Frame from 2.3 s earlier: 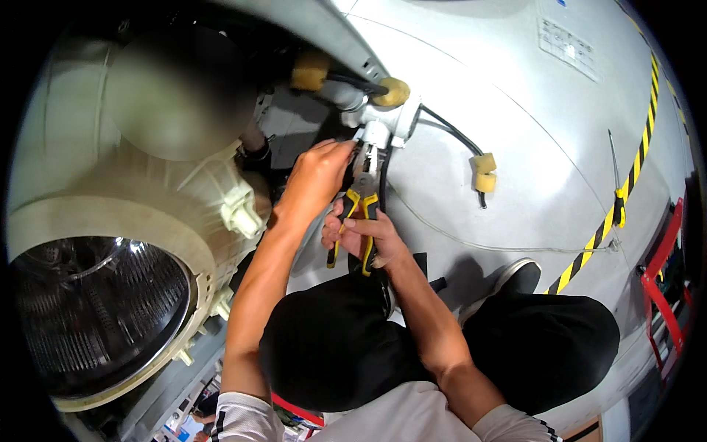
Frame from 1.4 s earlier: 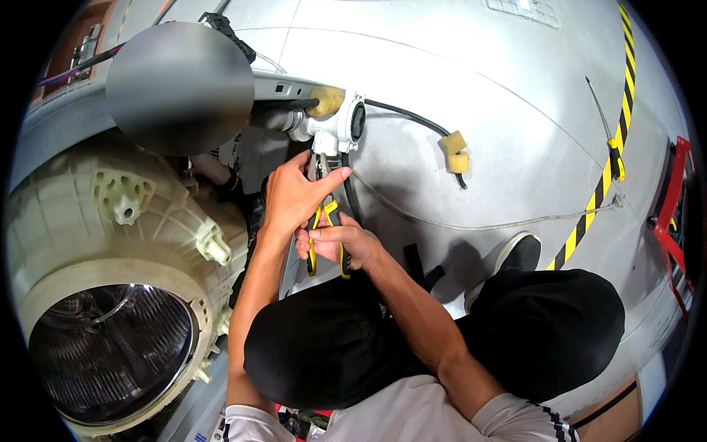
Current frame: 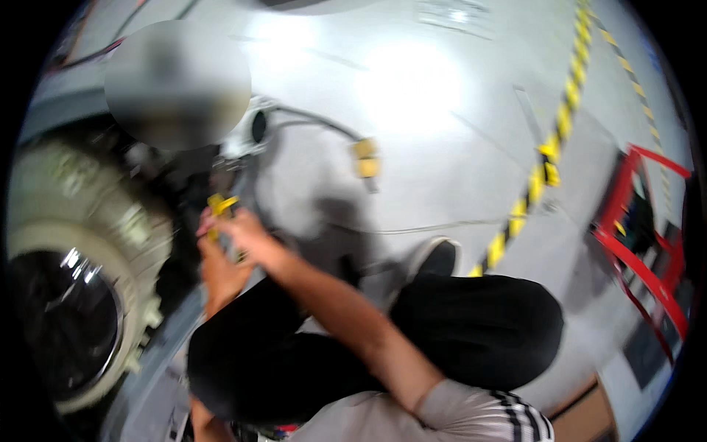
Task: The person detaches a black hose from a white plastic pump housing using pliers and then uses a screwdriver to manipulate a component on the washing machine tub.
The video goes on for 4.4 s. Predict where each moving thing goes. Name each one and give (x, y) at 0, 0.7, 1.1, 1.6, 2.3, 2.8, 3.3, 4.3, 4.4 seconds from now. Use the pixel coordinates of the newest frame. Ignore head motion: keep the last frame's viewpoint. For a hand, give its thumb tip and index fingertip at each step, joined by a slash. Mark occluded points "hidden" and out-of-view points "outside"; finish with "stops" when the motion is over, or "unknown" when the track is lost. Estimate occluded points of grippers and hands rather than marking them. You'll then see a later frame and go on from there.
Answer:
yellow and black pliers: (222, 206) (240, 195) (242, 198) (242, 196) (222, 200) (212, 198) (216, 199) stops
yellow-handled screwdriver: (541, 144) (541, 144) (547, 145) (539, 136) (263, 243) (246, 232) (245, 231) (256, 228) (257, 228)
left hand: (257, 249)/(218, 219) (248, 253)/(218, 234) (251, 257)/(219, 234) (248, 259)/(214, 232) (235, 257)/(209, 238) (228, 256)/(204, 236) stops
right hand: (217, 212)/(214, 210) (520, 149)/(536, 141) (548, 166)/(563, 161) (545, 154)/(558, 151) (255, 269)/(258, 274) (242, 257)/(246, 260) (237, 257)/(239, 260) (252, 251)/(258, 256) (253, 250)/(259, 255)

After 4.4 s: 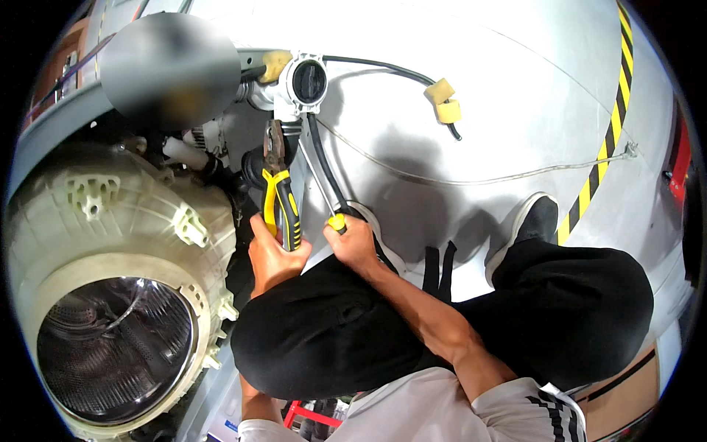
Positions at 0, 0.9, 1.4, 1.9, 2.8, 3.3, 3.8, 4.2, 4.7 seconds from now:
yellow and black pliers: (276, 178) (278, 170) (278, 173) (281, 170) (282, 169) (282, 169) (285, 170) stops
yellow-handled screwdriver: (326, 199) (325, 208) (327, 204) (337, 193) (337, 198) (330, 206) (336, 207) (347, 199) (387, 170)
right hand: (326, 224)/(332, 227) (319, 230)/(328, 247) (324, 235)/(339, 246) (336, 223)/(349, 233) (329, 228)/(342, 237) (321, 233)/(331, 249) (330, 232)/(343, 250) (348, 224)/(360, 236) (399, 193)/(421, 200)

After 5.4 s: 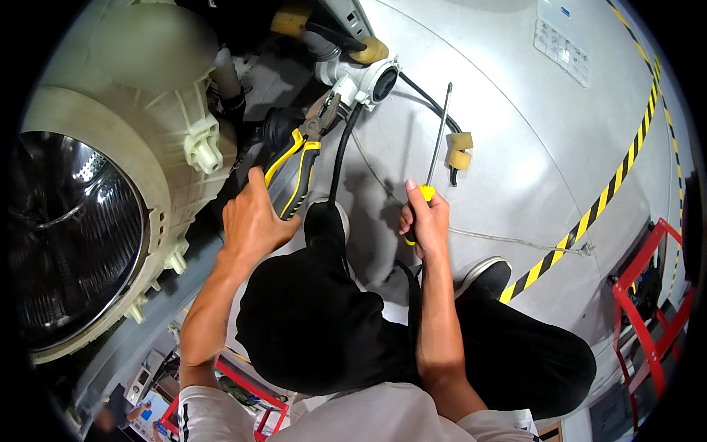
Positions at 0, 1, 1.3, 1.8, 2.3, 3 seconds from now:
yellow and black pliers: (305, 145) (314, 144) (312, 144) (312, 144) (319, 147) (330, 142)
yellow-handled screwdriver: (432, 171) (365, 204) (351, 204) (341, 202) (367, 200) (361, 168)
left hand: (292, 215)/(262, 182) (307, 215)/(275, 191) (306, 215)/(275, 190) (305, 217)/(273, 189) (315, 216)/(281, 184) (330, 211)/(281, 165)
right hand: (409, 180)/(408, 199) (362, 225)/(358, 216) (345, 227)/(344, 211) (335, 226)/(329, 211) (368, 226)/(363, 217) (348, 190)/(348, 182)

